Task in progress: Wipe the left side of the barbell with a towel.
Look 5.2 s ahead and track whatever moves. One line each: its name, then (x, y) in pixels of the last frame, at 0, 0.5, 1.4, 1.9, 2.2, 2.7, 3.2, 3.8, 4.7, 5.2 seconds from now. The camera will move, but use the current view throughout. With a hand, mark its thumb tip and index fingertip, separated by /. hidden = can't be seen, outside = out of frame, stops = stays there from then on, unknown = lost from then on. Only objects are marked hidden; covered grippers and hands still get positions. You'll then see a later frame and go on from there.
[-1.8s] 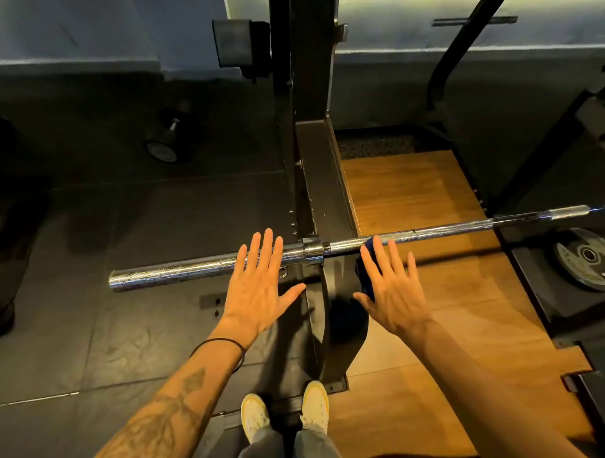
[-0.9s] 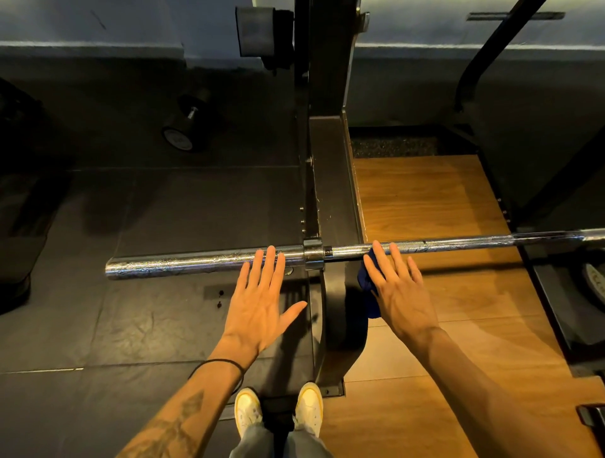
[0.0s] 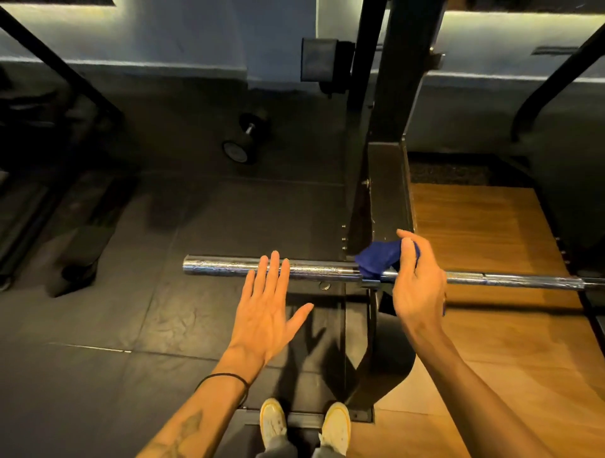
blue towel: (380, 257) (276, 249) (206, 278) (190, 290) (200, 281) (202, 278) (205, 284) (200, 285) (218, 277) (218, 278)
left hand: (309, 301)/(283, 263) (225, 291)/(198, 252) (210, 293)/(175, 270) (193, 297)/(168, 272) (196, 302)/(172, 276) (187, 304)/(168, 277) (185, 291)/(182, 270) (183, 264)/(187, 253) (183, 250)/(195, 255) (184, 252)/(193, 256)
right hand: (409, 242)/(401, 232) (297, 212)/(291, 201) (203, 270)/(199, 247) (200, 289)/(177, 267) (214, 281)/(199, 253) (222, 289)/(209, 257) (221, 288)/(212, 258) (214, 290)/(205, 260) (232, 281)/(229, 255) (231, 282)/(227, 257)

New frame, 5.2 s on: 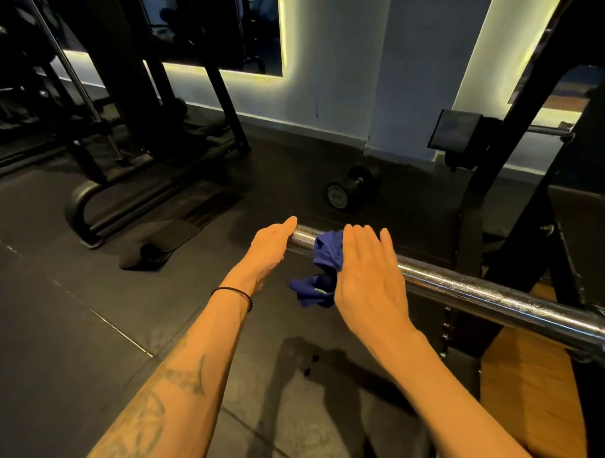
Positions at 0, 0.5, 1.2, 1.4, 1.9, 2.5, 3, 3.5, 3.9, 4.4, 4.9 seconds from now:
blue towel: (325, 264) (312, 264) (305, 260) (289, 251) (299, 257) (325, 266) (298, 254) (310, 253) (335, 269) (332, 264) (326, 268)
left hand: (294, 217)/(298, 233) (297, 221)/(299, 233) (292, 240)/(285, 230) (293, 246)/(286, 225) (296, 246)/(287, 222) (286, 235)/(285, 226) (303, 225)/(300, 240) (296, 235)/(297, 228) (295, 233)/(297, 223) (294, 237)/(296, 222) (294, 240)/(295, 221)
right hand: (342, 277)/(348, 241) (332, 275)/(336, 230) (324, 249)/(327, 245) (301, 254)/(299, 216) (314, 247)/(311, 229) (346, 253)/(347, 252) (309, 262)/(313, 229) (326, 258)/(327, 235) (373, 258)/(373, 269) (367, 253)/(369, 253) (343, 267)/(348, 229)

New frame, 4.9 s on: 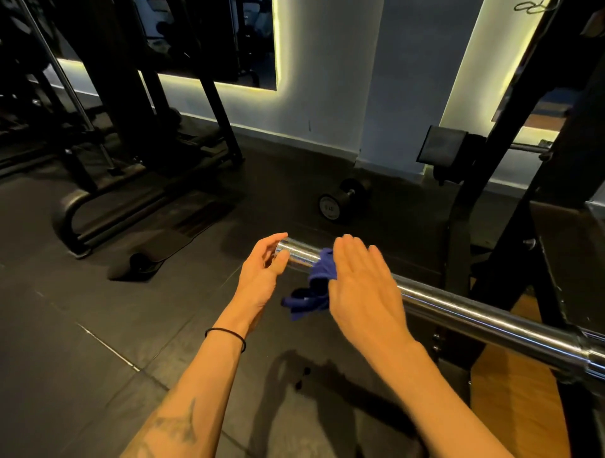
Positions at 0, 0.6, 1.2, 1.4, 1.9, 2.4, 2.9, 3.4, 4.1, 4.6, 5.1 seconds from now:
blue towel: (319, 281) (290, 293) (304, 255) (335, 292) (315, 287) (308, 258) (316, 261) (336, 263) (332, 262) (365, 279) (328, 321)
left hand: (287, 253)/(289, 234) (287, 268)/(310, 229) (289, 282)/(300, 240) (285, 280)/(306, 237) (313, 278)/(309, 248) (303, 268)/(305, 252) (305, 276)/(313, 246) (312, 276)/(311, 247) (314, 276)/(319, 248) (327, 286)/(322, 249) (314, 278)/(311, 249)
right hand: (335, 280)/(339, 242) (304, 277)/(313, 231) (306, 260)/(310, 243) (355, 271)/(358, 265) (333, 275)/(337, 236) (310, 269)/(321, 246) (322, 269)/(332, 253) (340, 272)/(351, 265) (339, 280)/(354, 267) (357, 287)/(376, 282) (333, 270)/(351, 265)

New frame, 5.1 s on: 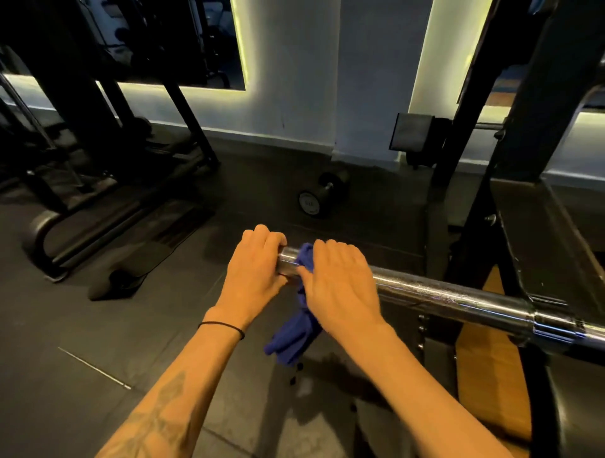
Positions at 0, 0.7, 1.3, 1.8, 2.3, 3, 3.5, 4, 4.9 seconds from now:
blue towel: (301, 316) (318, 303) (306, 285) (291, 258) (327, 263) (321, 259) (365, 276) (358, 313) (332, 265)
left hand: (286, 276)/(280, 247) (303, 282)/(289, 241) (297, 279)/(289, 244) (293, 267)/(289, 258) (323, 277)/(309, 254) (327, 281)/(314, 252) (313, 289)/(311, 255) (338, 282)/(319, 254) (337, 283)/(322, 254)
right hand: (301, 266)/(319, 259) (326, 267)/(339, 263) (303, 267)/(318, 251) (289, 263)/(300, 254) (318, 267)/(333, 265) (319, 270)/(329, 257) (359, 289)/(372, 284) (369, 265)/(378, 275) (331, 280)/(338, 263)

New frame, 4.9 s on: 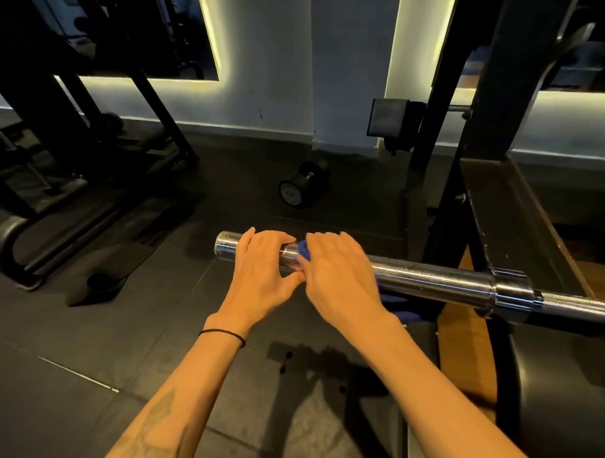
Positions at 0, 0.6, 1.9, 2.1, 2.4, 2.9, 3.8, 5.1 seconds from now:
blue towel: (303, 251) (305, 250) (304, 251) (348, 332) (338, 251) (405, 287) (366, 257) (358, 253)
left hand: (309, 269)/(294, 241) (314, 262)/(305, 244) (315, 269)/(305, 250) (314, 282)/(308, 244) (338, 280)/(317, 247) (321, 283)/(314, 242) (351, 281)/(326, 251) (359, 275)/(339, 255)
right hand: (303, 266)/(309, 249) (305, 264)/(311, 250) (307, 261)/(313, 243) (361, 270)/(365, 252) (336, 266)/(346, 255) (411, 275)/(415, 263) (365, 272)/(370, 259) (356, 267)/(360, 261)

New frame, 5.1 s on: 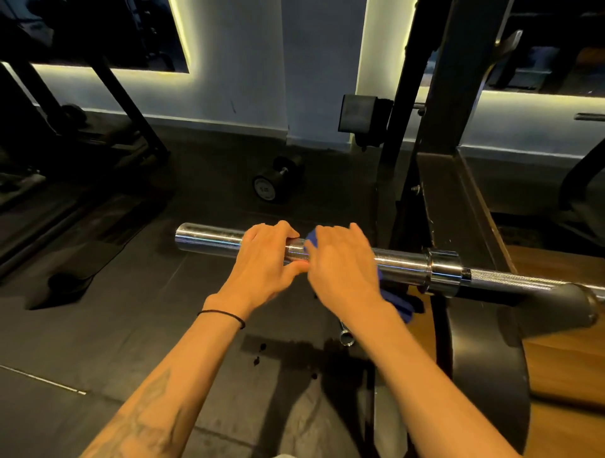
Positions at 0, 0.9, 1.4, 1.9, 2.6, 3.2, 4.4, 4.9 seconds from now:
blue towel: (313, 239) (319, 290) (311, 235) (367, 241) (370, 284) (328, 238) (375, 258) (367, 273)
left hand: (312, 258)/(295, 241) (315, 270)/(299, 239) (321, 258)/(307, 247) (331, 270)/(313, 239) (342, 264)/(320, 241) (327, 266)/(321, 237) (371, 264)/(343, 247) (347, 271)/(340, 245)
right hand: (311, 252)/(316, 246) (337, 252)/(339, 239) (307, 258)/(315, 250) (366, 262)/(369, 256) (371, 252)/(373, 251) (331, 266)/(336, 256) (381, 258)/(388, 254) (379, 250)/(379, 245)

